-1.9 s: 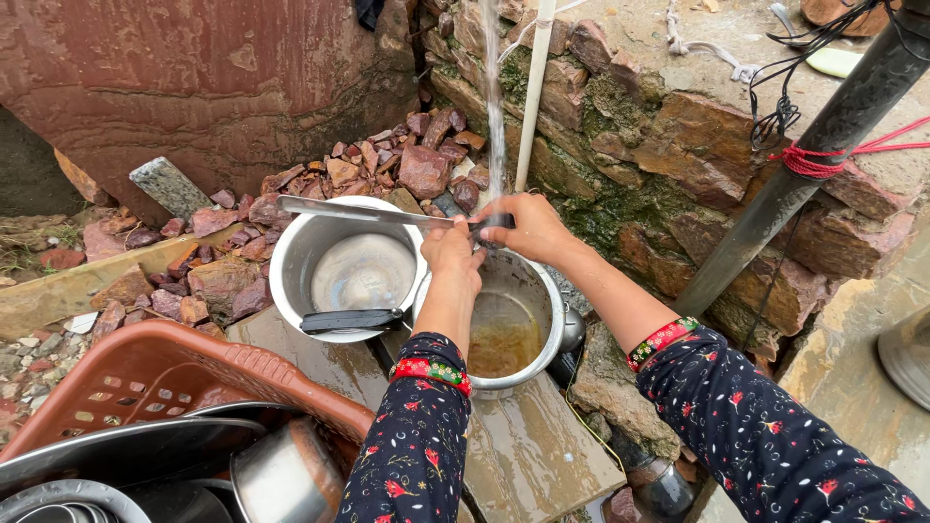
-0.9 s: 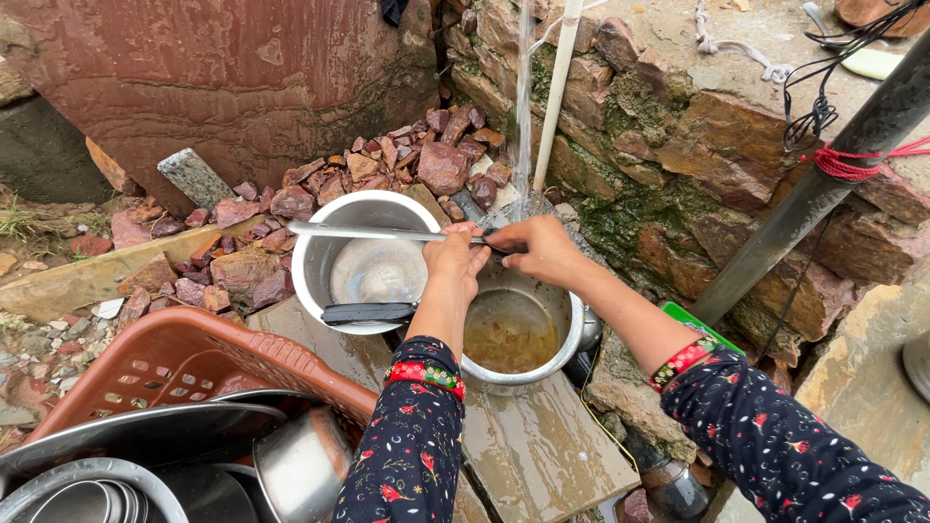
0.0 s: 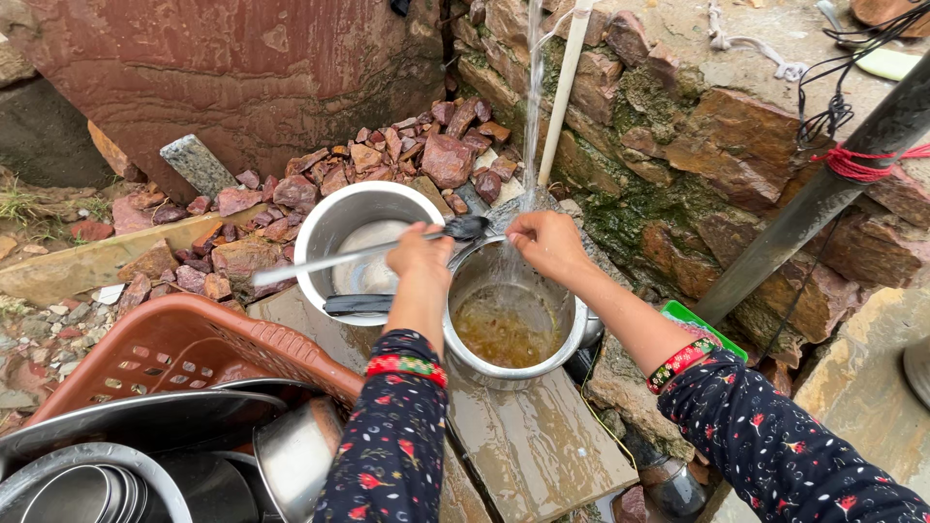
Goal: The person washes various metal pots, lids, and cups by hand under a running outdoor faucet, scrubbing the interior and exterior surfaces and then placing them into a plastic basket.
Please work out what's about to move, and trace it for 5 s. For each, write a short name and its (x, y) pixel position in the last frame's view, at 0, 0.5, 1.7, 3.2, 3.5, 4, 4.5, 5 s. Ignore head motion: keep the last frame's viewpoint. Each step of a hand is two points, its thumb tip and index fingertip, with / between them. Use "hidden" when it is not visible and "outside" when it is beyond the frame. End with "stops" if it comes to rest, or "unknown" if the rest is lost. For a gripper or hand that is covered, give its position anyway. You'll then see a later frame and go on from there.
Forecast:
long steel spoon: (371, 251) (334, 275) (342, 296) stops
pressure cooker with black handle: (513, 312) (513, 312) (555, 314) (557, 309) (544, 307) (537, 299) (533, 294) (544, 302)
left hand: (415, 229)/(422, 225) (381, 259)/(389, 267) (495, 212)/(460, 222) (501, 217)/(452, 210) (478, 220)/(433, 224) (460, 228)/(422, 236) (461, 235)/(426, 248) (497, 227)/(462, 227)
right hand: (515, 238)/(513, 236) (524, 238)/(513, 241) (542, 339)/(537, 304) (498, 263)/(489, 254) (573, 241)/(565, 235) (563, 312)/(560, 303) (524, 215)/(514, 217) (519, 262)/(518, 249)

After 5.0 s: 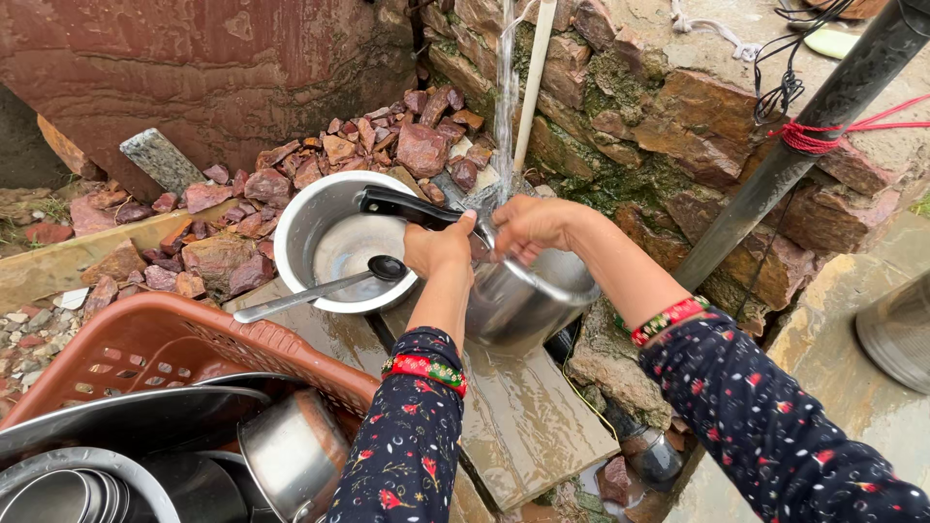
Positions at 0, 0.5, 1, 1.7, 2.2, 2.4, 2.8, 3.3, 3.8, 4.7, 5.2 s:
pressure cooker with black handle: (523, 288) (528, 288) (518, 308) (497, 307) (513, 289) (512, 290) (472, 308) (431, 319) (395, 319) (453, 359) (459, 356)
left hand: (474, 215)/(440, 217) (500, 243)/(478, 216) (472, 224)/(457, 240) (401, 256)/(410, 284) (398, 308)/(409, 310) (397, 298)/(408, 304) (406, 240)/(405, 267) (450, 262)/(417, 257) (452, 315)/(431, 270) (421, 318)/(429, 291) (272, 372)/(276, 352)
right hand: (497, 250)/(496, 238) (502, 249)/(506, 240) (483, 244)/(491, 242) (563, 222)/(536, 261) (524, 213)/(534, 239) (530, 215)/(535, 241) (540, 243)/(528, 296) (490, 259)/(475, 290) (480, 281)/(472, 316) (471, 251)/(473, 242) (319, 359)/(298, 344)

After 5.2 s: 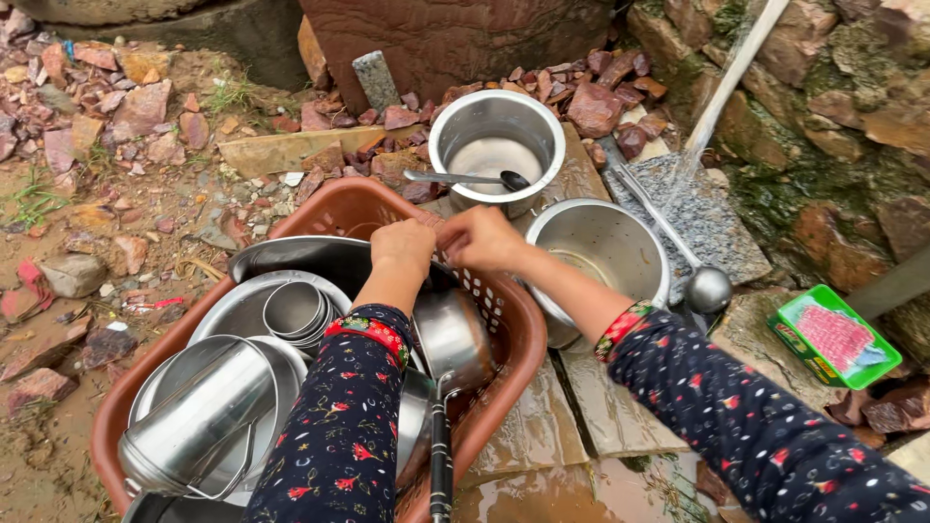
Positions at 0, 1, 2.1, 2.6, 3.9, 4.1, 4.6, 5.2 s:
round steel plates: (327, 261) (465, 208) (594, 170) (555, 153) (487, 152) (508, 150) (500, 153) (500, 153)
steel saucepan with wire handle: (452, 337) (452, 337) (452, 337) (452, 337) (452, 337) (452, 337) (452, 337) (440, 317)
left hand: (417, 260)/(422, 246) (558, 170)/(570, 151) (537, 194)/(466, 183) (515, 131)/(477, 136) (469, 190)/(422, 206) (482, 191)/(435, 202) (440, 242)/(435, 245) (412, 255)/(412, 266)
right hand: (456, 260)/(442, 243) (561, 182)/(567, 166) (662, 142)/(642, 158) (669, 168)/(666, 164) (557, 186)/(553, 194) (567, 184)/(570, 191) (459, 258)/(464, 261) (420, 309)/(418, 302)

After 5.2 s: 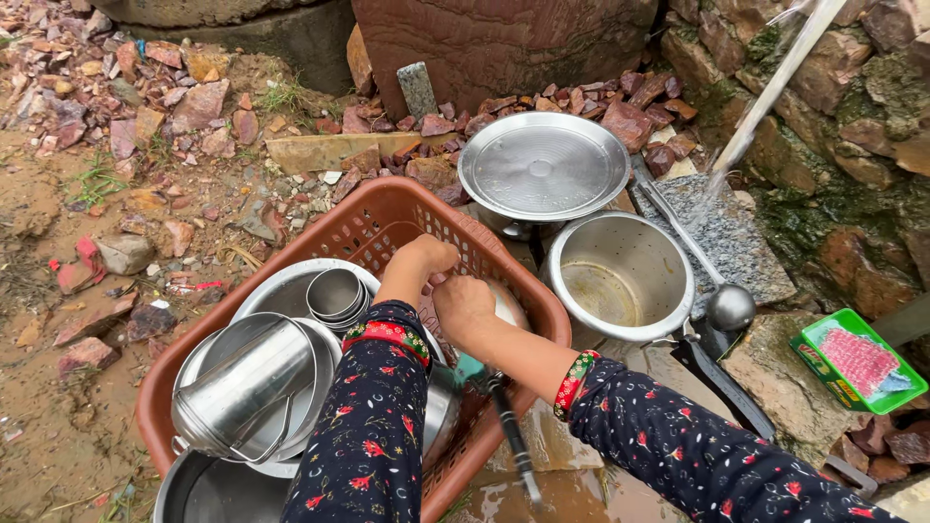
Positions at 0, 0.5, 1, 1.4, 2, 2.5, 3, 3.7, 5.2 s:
steel saucepan with wire handle: (480, 320) (545, 276) (736, 219) (807, 190) (777, 175) (759, 175) (735, 185) (727, 205) (738, 212)
left hand: (449, 259)/(447, 270) (515, 177)/(483, 197) (719, 192)/(708, 173) (746, 191)/(726, 174) (667, 257)/(664, 248) (652, 257)/(655, 230) (646, 244)/(642, 236) (709, 196)/(697, 167) (682, 149)/(688, 166)
right hand: (453, 312)/(451, 305) (555, 226)/(559, 223) (743, 244)/(751, 239) (763, 248)/(772, 252) (714, 215)/(706, 208) (688, 173)/(669, 177) (675, 280)/(678, 275) (708, 199)/(703, 203) (740, 152)/(713, 154)

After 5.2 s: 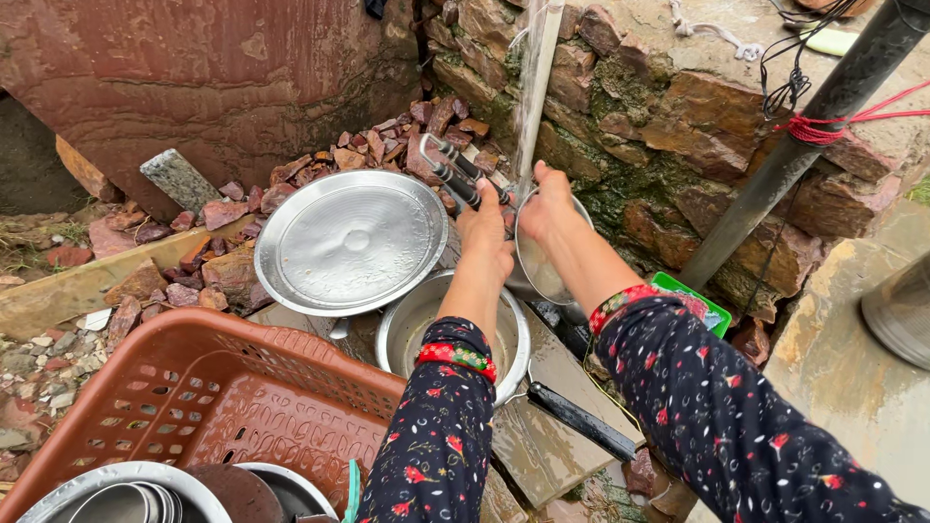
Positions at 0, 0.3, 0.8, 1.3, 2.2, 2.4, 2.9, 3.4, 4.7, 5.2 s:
steel saucepan with wire handle: (549, 247) (543, 234) (551, 256) (543, 239) (558, 237) (523, 255) (541, 228) (529, 234) (455, 343) (452, 345)
left hand: (484, 180)/(497, 191) (471, 174)/(483, 179) (477, 179)/(490, 189) (465, 173)/(481, 176) (491, 166)/(503, 173) (514, 164)/(502, 154) (537, 175)/(532, 159) (505, 169)/(506, 166) (440, 226)/(435, 234) (345, 311)/(343, 310)
right hand: (535, 162)/(514, 169) (516, 269)/(511, 277) (521, 283)/(513, 275) (500, 247)/(496, 249) (531, 290)/(527, 273) (519, 258)/(515, 249) (558, 191)/(556, 192) (507, 220)/(512, 209) (417, 315)/(433, 287) (350, 341)/(334, 307)

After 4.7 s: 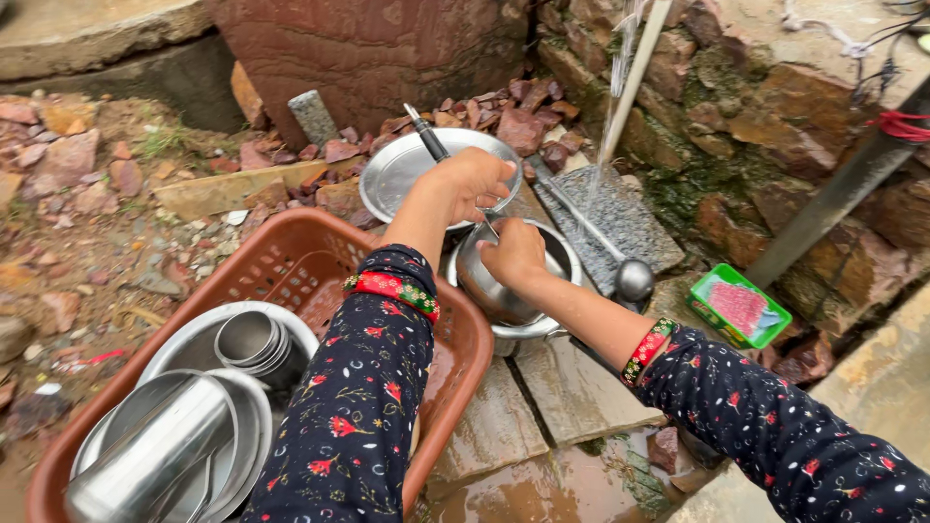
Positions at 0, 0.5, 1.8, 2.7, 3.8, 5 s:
stack of steel cups: (256, 344) (256, 344) (286, 342) (553, 156) (519, 170) (521, 182)
left hand: (512, 166)/(506, 177) (421, 226)/(418, 228) (279, 304)/(270, 283) (557, 148)/(540, 127) (530, 170)/(514, 166) (550, 182)/(535, 182)
right hand: (478, 244)/(496, 225) (421, 249)/(414, 218) (332, 328)/(310, 284) (541, 206)/(552, 146) (576, 230)/(596, 184) (576, 232)/(604, 187)

